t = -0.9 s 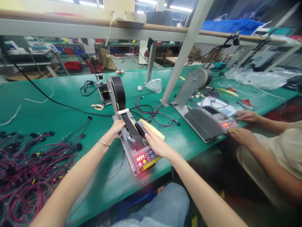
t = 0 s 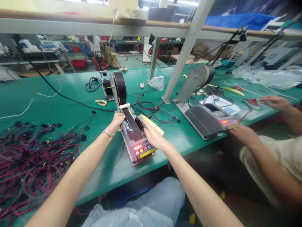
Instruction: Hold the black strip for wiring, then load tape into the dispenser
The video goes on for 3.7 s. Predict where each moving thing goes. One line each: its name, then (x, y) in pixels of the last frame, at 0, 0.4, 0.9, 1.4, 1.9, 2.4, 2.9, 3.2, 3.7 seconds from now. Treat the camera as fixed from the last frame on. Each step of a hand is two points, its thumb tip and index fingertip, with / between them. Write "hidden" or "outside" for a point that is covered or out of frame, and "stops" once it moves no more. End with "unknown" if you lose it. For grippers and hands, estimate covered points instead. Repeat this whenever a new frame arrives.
long yellow backing paper strip: hidden hidden hidden hidden (119, 119) (102, 142) (104, 145) stops
right hand: (144, 128)/(141, 119) (144, 128)/(141, 119) (145, 128)/(140, 118) (145, 128)/(140, 118) (145, 129)/(141, 120) (144, 126)/(143, 119) (164, 139)/(158, 133) (161, 141)/(157, 135) (161, 141)/(154, 139)

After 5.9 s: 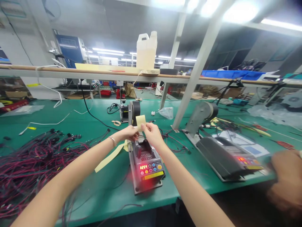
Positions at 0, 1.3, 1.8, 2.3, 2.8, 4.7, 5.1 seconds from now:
black tape strip: (141, 125) (142, 135) (145, 135) (145, 134) (146, 134) (147, 126) (148, 128)
left hand: (142, 129)/(139, 131) (145, 137)/(144, 135) (148, 138)/(146, 139) (151, 136)/(146, 138) (150, 135)/(147, 137) (148, 126)/(146, 126) (148, 128)/(148, 127)
right hand: (140, 124)/(139, 130) (146, 130)/(145, 139) (148, 132)/(147, 140) (148, 131)/(146, 139) (148, 131)/(147, 139) (151, 139)/(153, 139) (145, 125)/(145, 135)

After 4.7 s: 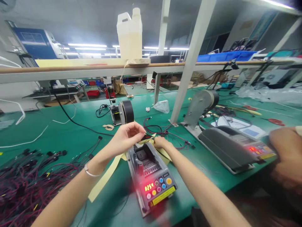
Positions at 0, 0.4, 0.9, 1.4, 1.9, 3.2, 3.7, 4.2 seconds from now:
black tape strip: (146, 136) (148, 138) (144, 148) (147, 154) (140, 137) (153, 171) (155, 172) (154, 173)
left hand: (146, 134)/(144, 134) (147, 136)/(147, 133) (149, 146)/(151, 146) (146, 152)/(148, 148) (148, 134)/(144, 137) (153, 163)/(151, 165) stops
right hand: (151, 141)/(153, 140) (142, 128)/(143, 140) (147, 134)/(148, 134) (148, 150)/(148, 155) (146, 135)/(143, 136) unknown

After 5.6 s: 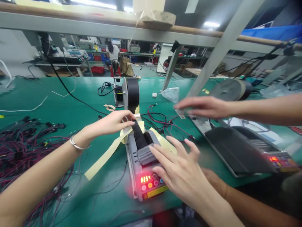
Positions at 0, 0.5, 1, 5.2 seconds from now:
long yellow backing paper strip: (108, 153) (109, 151) (119, 124) hidden
left hand: (136, 123)/(136, 121) (129, 129)/(131, 132) (120, 130)/(116, 126) (106, 143)/(102, 138)
right hand: (167, 151)/(152, 149) (156, 126)/(153, 133) (149, 67)/(144, 77) unknown

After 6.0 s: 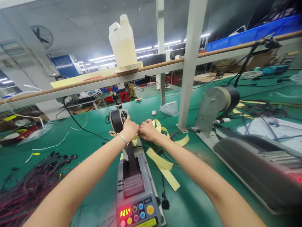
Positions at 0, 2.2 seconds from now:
left hand: (136, 131)/(135, 132) (129, 119)/(127, 121)
right hand: (140, 134)/(140, 135) (123, 130)/(125, 130)

